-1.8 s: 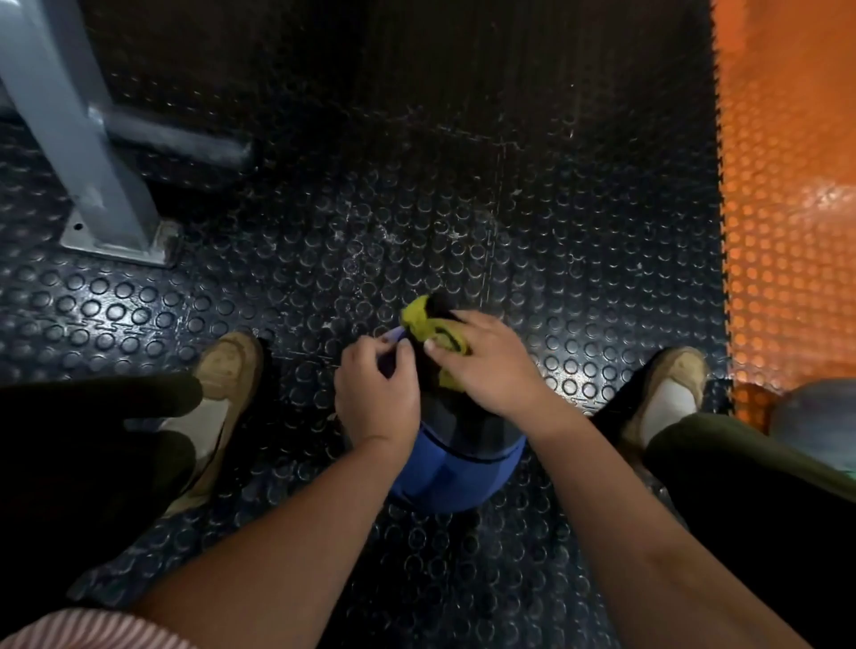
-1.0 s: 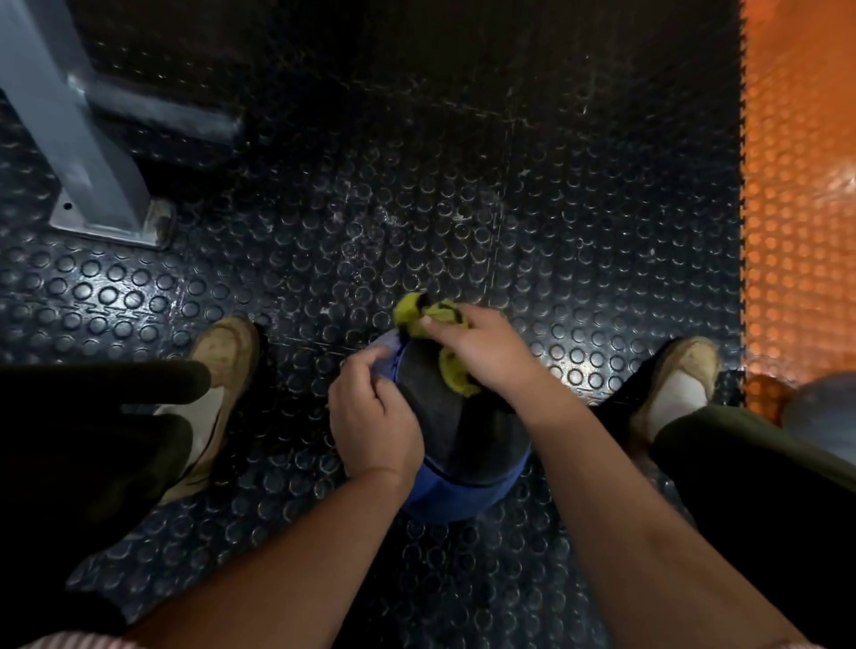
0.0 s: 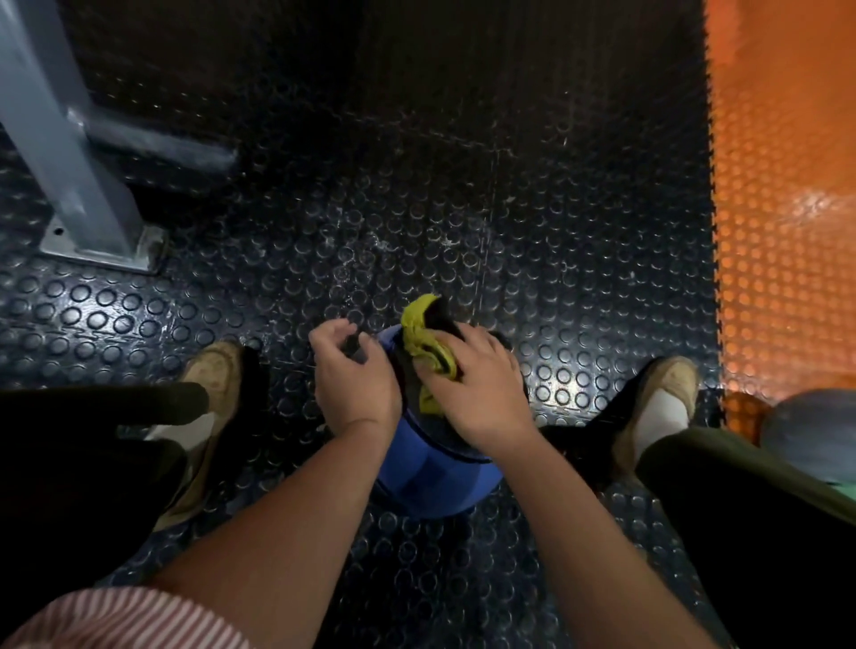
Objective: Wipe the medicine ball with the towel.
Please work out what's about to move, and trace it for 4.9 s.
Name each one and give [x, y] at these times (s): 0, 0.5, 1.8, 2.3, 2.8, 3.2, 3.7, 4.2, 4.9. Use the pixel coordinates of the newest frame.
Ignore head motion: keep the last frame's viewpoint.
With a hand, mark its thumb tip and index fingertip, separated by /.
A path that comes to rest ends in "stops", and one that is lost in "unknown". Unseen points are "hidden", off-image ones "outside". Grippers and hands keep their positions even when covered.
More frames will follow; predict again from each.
blue and black medicine ball: [436, 420] [436, 416] [490, 394] [392, 371] [408, 358] [404, 362] [405, 357] [401, 368] [398, 373]
yellow-green and black towel: [435, 348] [515, 371] [589, 386] [485, 351] [498, 326] [451, 313] [455, 344] [445, 306] [434, 316]
left hand: [360, 330]/[349, 321] [343, 343]/[345, 331] [437, 314]/[454, 349] [324, 306]/[357, 327] [418, 302]/[426, 271] [398, 301]/[395, 274] [408, 275]/[403, 269] [398, 306]/[390, 294] [393, 319]/[385, 307]
right hand: [417, 358]/[415, 330] [496, 341]/[480, 356] [575, 356]/[552, 368] [475, 325]/[453, 337] [489, 312]/[471, 319] [447, 285]/[452, 270] [436, 362]/[446, 308] [439, 298]/[443, 271] [422, 322]/[426, 287]

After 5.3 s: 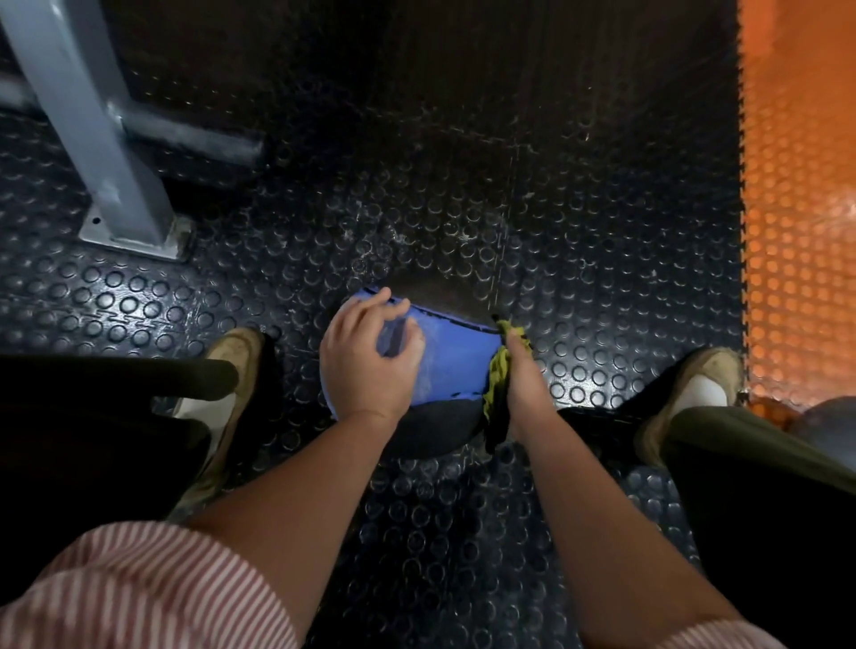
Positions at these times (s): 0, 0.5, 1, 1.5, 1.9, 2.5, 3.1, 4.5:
blue and black medicine ball: [413, 364] [396, 361] [400, 358] [411, 356] [411, 357] [414, 349] stops
yellow-green and black towel: [502, 375] [443, 330] [431, 349] [453, 382] [440, 304] [442, 298] [440, 301] [437, 306]
left hand: [412, 320]/[409, 308] [355, 317]/[366, 305] [378, 298]/[392, 289] [397, 294]/[411, 286] [388, 300]/[401, 289] [377, 303]/[400, 279] [382, 298]/[404, 274] [387, 293]/[410, 272]
right hand: [496, 321]/[476, 340] [424, 313]/[437, 288] [415, 343]/[417, 328] [432, 361]/[435, 356] [428, 277]/[429, 272] [433, 269]/[428, 258] [435, 262]/[436, 256] [437, 252]/[437, 253]

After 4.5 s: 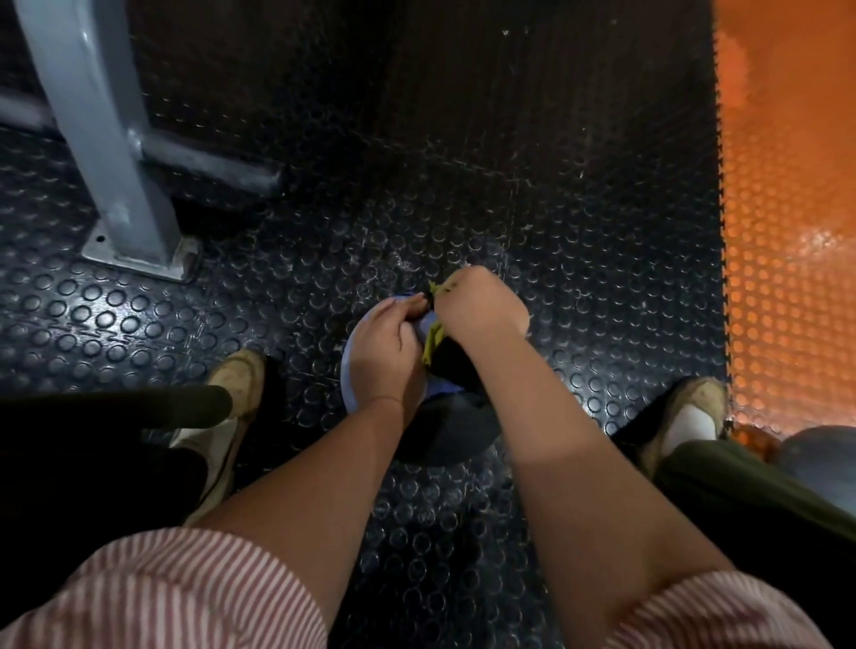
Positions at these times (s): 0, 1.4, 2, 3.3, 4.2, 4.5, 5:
blue and black medicine ball: [432, 377] [438, 373] [449, 377] [455, 381] [474, 382] [463, 388] [462, 384]
yellow-green and black towel: [448, 337] [441, 315] [467, 330] [473, 370] [495, 397] [474, 353] [475, 364]
left hand: [403, 325]/[423, 303] [396, 314]/[413, 289] [420, 318]/[431, 296] [470, 409]/[434, 287] [480, 414]/[434, 293] [478, 433]/[430, 304] [476, 424]/[428, 306]
right hand: [451, 286]/[448, 286] [435, 295]/[428, 298] [463, 290]/[474, 260] [468, 313]/[463, 304] [479, 346]/[473, 330] [460, 292]/[462, 287] [460, 303]/[459, 303]

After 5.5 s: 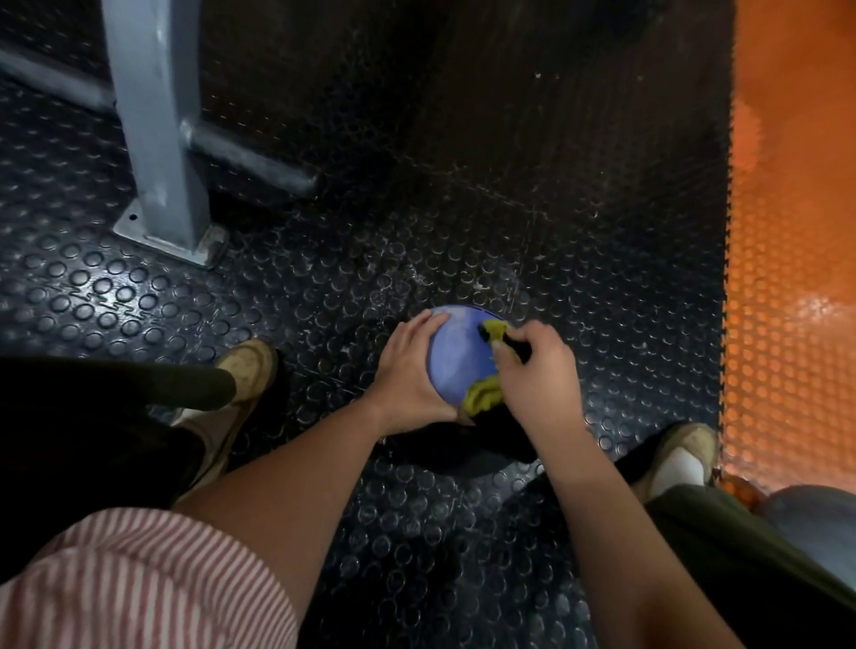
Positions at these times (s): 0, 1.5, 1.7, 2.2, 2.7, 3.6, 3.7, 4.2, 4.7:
blue and black medicine ball: [464, 391] [479, 381] [482, 386] [483, 381] [486, 374] [489, 402] stops
yellow-green and black towel: [498, 391] [495, 409] [499, 369] [496, 404] [509, 412] [507, 397] [501, 396] [504, 402] [496, 397]
left hand: [478, 416]/[448, 310] [496, 389]/[475, 300] [506, 412]/[477, 314] [490, 403]/[472, 298] [499, 401]/[480, 288] [492, 452]/[479, 336] [498, 440]/[474, 331] [491, 439]/[465, 320] [489, 430]/[475, 320]
right hand: [500, 344]/[506, 341] [494, 369]/[497, 360] [502, 311]/[500, 309] [501, 353]/[504, 357] [518, 364]/[525, 365] [511, 337]/[517, 336] [506, 338]/[513, 335] [495, 345]/[500, 341] [501, 354]/[495, 353]

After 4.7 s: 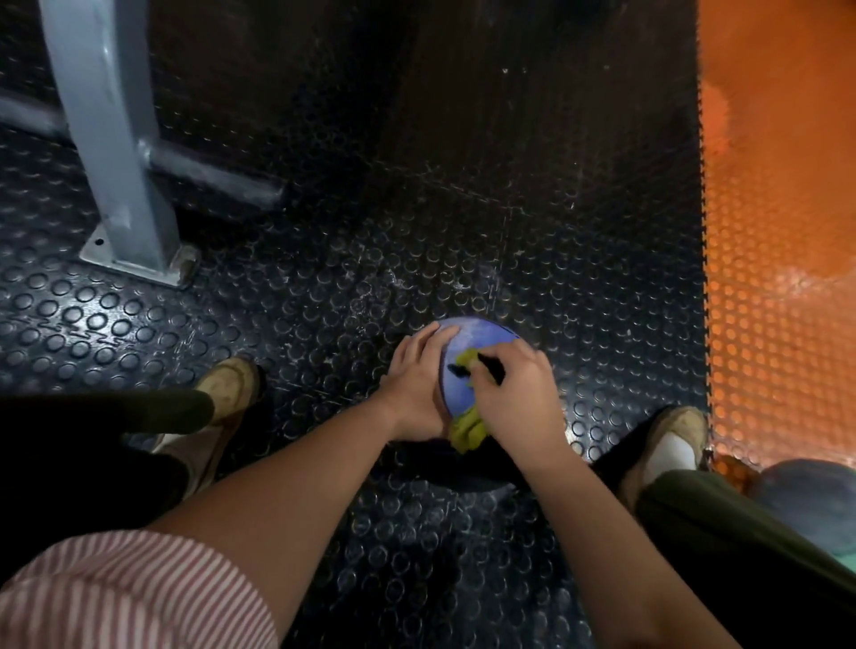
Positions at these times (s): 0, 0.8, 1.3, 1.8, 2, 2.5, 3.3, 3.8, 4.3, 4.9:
blue and black medicine ball: [475, 403] [482, 389] [482, 399] [497, 394] [503, 391] [482, 385] [474, 408] [476, 412] [465, 417] [455, 418]
yellow-green and black towel: [477, 400] [498, 338] [492, 320] [495, 350] [522, 330] [530, 339] [458, 336] [477, 330] [486, 339] [497, 368]
left hand: [474, 433]/[453, 323] [485, 434]/[448, 310] [484, 455]/[451, 323] [511, 425]/[439, 331] [530, 425]/[454, 328] [444, 362]/[394, 305] [408, 343]/[422, 328] [409, 353]/[419, 339] [392, 363]/[405, 345] [387, 355]/[403, 346]
right hand: [479, 356]/[474, 355] [463, 350]/[472, 319] [474, 321]/[475, 310] [477, 381]/[470, 342] [501, 312]/[500, 296] [530, 309]/[528, 313] [448, 359]/[455, 344] [455, 339]/[464, 329] [474, 318]/[481, 320] [487, 332]/[500, 330]

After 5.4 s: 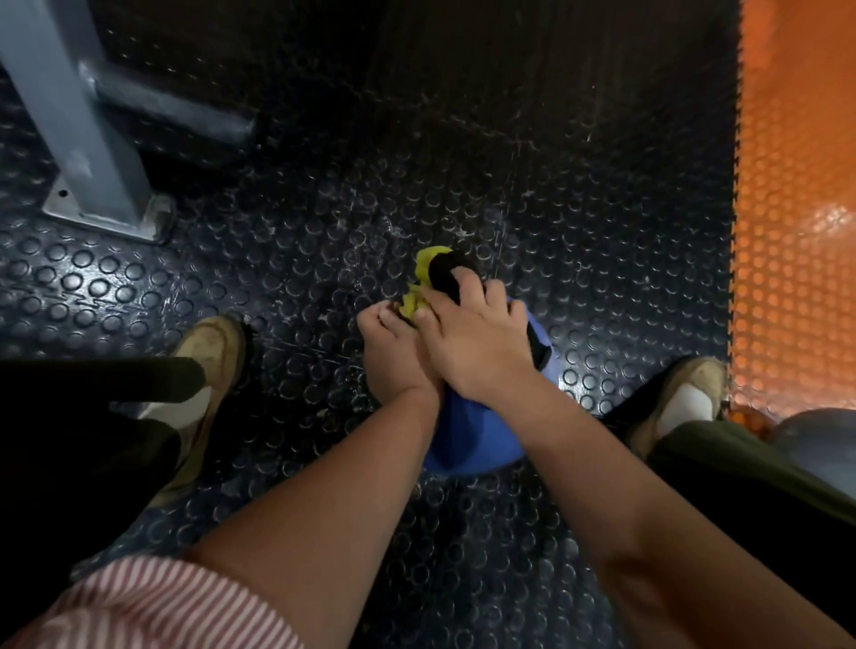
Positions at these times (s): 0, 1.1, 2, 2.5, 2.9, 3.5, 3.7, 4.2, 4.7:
blue and black medicine ball: [467, 380] [471, 380] [466, 381] [405, 375] [407, 373] [411, 371] [410, 374] [425, 376] [417, 378]
yellow-green and black towel: [451, 298] [524, 294] [539, 330] [429, 323] [416, 297] [453, 335] [504, 393] [466, 303] [401, 268]
left hand: [381, 307]/[390, 305] [364, 334]/[376, 330] [369, 311]/[372, 321] [382, 278]/[388, 278] [352, 292]/[358, 278] [358, 277]/[362, 280] [356, 285]/[362, 279] [351, 307]/[352, 287] [377, 300]/[388, 282]
right hand: [423, 301]/[425, 278] [480, 287]/[495, 282] [529, 302]/[522, 310] [396, 364]/[409, 317] [375, 303]/[390, 267] [421, 366]/[446, 322] [490, 401]/[515, 393] [416, 330]/[436, 291] [387, 259]/[399, 263]

